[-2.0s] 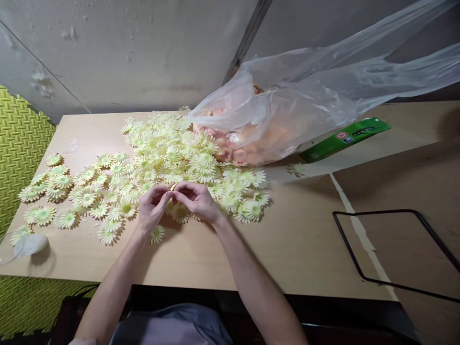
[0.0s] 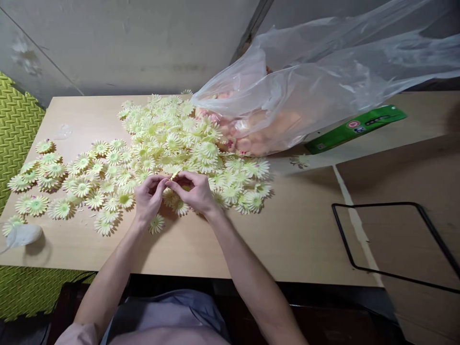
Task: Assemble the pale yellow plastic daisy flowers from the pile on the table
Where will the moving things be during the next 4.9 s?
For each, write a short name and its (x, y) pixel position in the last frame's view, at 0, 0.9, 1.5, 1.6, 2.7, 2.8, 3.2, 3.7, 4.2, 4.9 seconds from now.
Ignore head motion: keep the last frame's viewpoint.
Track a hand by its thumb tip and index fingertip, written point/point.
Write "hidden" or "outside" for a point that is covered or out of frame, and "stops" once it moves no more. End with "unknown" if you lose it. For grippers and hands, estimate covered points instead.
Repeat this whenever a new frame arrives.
left hand: (168, 180)/(168, 179) (159, 174)/(160, 177) (170, 181)/(170, 177) (170, 181)/(170, 177) (170, 182)/(171, 177) (170, 181)/(171, 177) (171, 181)/(171, 177) (173, 182)/(172, 178) stops
right hand: (167, 187)/(171, 184) (176, 181)/(178, 178) (171, 190)/(173, 182) (172, 190)/(172, 181) (171, 188)/(173, 183) (172, 188)/(173, 183) (172, 190)/(173, 183) (174, 186)/(174, 184) stops

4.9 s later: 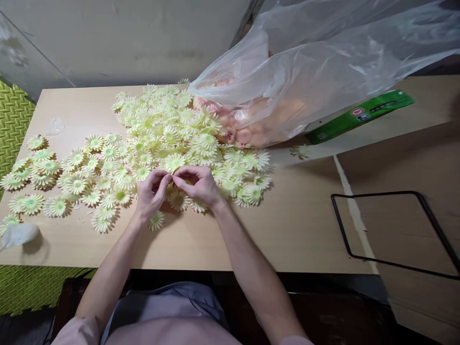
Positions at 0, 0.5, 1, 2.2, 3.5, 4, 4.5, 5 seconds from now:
pale yellow daisy petal stack: (172, 166) (152, 165) (167, 172) (172, 167) (173, 166) (179, 169) (166, 155) (178, 164)
pale yellow daisy petal layer: hidden hidden hidden hidden hidden (185, 170) (217, 153) hidden
left hand: (172, 177)/(170, 178) (145, 166)/(145, 169) (163, 172)/(163, 172) (170, 177)/(169, 172) (174, 178)/(168, 175) (181, 164)/(177, 164) (161, 156)/(158, 157) (174, 165)/(175, 161)
right hand: (173, 181)/(173, 182) (199, 169)/(200, 173) (174, 178)/(174, 176) (170, 182)/(172, 180) (175, 179)/(176, 180) (188, 172)/(190, 174) (225, 151)/(219, 164) (181, 167)/(181, 167)

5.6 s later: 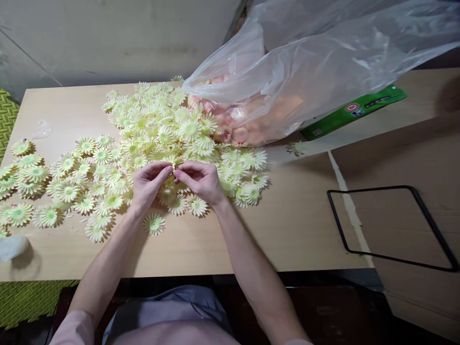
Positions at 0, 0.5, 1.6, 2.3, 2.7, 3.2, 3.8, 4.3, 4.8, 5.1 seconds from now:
left hand: (172, 170)/(171, 165) (173, 171)/(171, 165) (174, 171)/(172, 166) (176, 171)/(174, 170) (178, 173)/(176, 173) (166, 165)/(165, 169) (162, 163)/(162, 164) (174, 172)/(174, 166) stops
right hand: (173, 176)/(175, 174) (175, 174)/(175, 174) (174, 176)/(175, 175) (176, 174)/(177, 176) (177, 174)/(177, 176) (188, 174)/(190, 178) (198, 164)/(198, 172) (177, 174)/(176, 171) stops

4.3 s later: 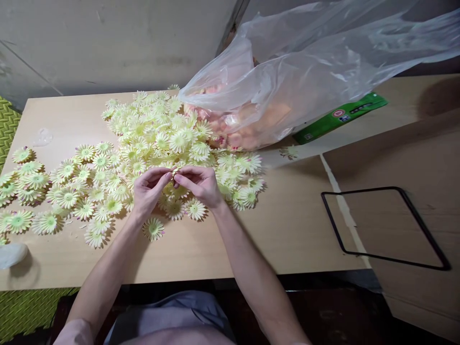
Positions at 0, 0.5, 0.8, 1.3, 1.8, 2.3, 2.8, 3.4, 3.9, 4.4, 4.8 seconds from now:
pale yellow daisy petal layer: hidden hidden hidden hidden hidden hidden hidden (184, 174) (198, 133) stops
left hand: (173, 177)/(172, 171) (174, 178)/(173, 172) (174, 178)/(173, 172) (174, 178)/(173, 173) (175, 179)/(173, 172) (175, 179)/(173, 172) (175, 179)/(175, 173) (157, 169)/(158, 169) (163, 171)/(162, 169) (170, 176)/(171, 172) (172, 176)/(171, 172)
right hand: (175, 180)/(175, 177) (175, 179)/(175, 178) (176, 179)/(174, 178) (177, 179)/(174, 181) (176, 180)/(174, 181) (176, 181)/(174, 180) (175, 180)/(174, 179) (200, 171)/(200, 175) (189, 170)/(190, 177) (174, 180)/(175, 177) (172, 185)/(173, 180)

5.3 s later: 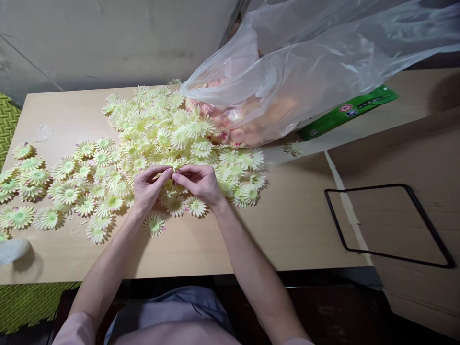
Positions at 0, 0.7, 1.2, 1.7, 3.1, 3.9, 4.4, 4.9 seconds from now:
left hand: (173, 172)/(172, 168) (173, 173)/(172, 168) (174, 174)/(174, 173) (174, 172)/(172, 174) (170, 170)/(171, 172) (160, 166)/(163, 162) (163, 184)/(164, 172) (113, 216)/(109, 199)
right hand: (172, 182)/(173, 176) (174, 179)/(174, 175) (176, 176)/(176, 176) (175, 177)/(176, 176) (172, 179)/(176, 177) (228, 149)/(218, 175) (211, 149)/(213, 180) (209, 154)/(211, 179)

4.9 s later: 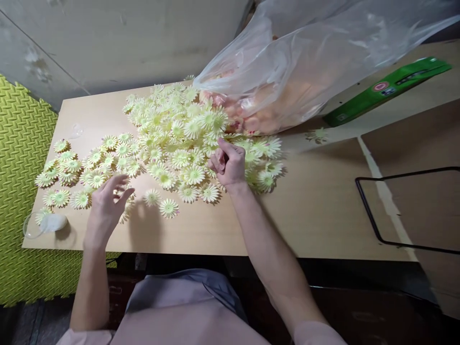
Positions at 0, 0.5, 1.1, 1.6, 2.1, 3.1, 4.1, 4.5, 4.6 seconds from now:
thick pale yellow daisy petal stack: hidden hidden (97, 176) (138, 147) (201, 148) (196, 156) (196, 151) stops
left hand: (134, 193)/(131, 181) (145, 197)/(149, 183) (108, 178)/(101, 168) (138, 152)/(132, 138) (205, 162)/(202, 139) (198, 168)/(198, 144) (198, 162)/(198, 143) stops
right hand: (220, 137)/(223, 162) (218, 138)/(221, 162) (215, 140)/(217, 159) (208, 146)/(205, 153) (203, 152)/(204, 150) (197, 157)/(194, 153) (199, 153)/(197, 155) stops

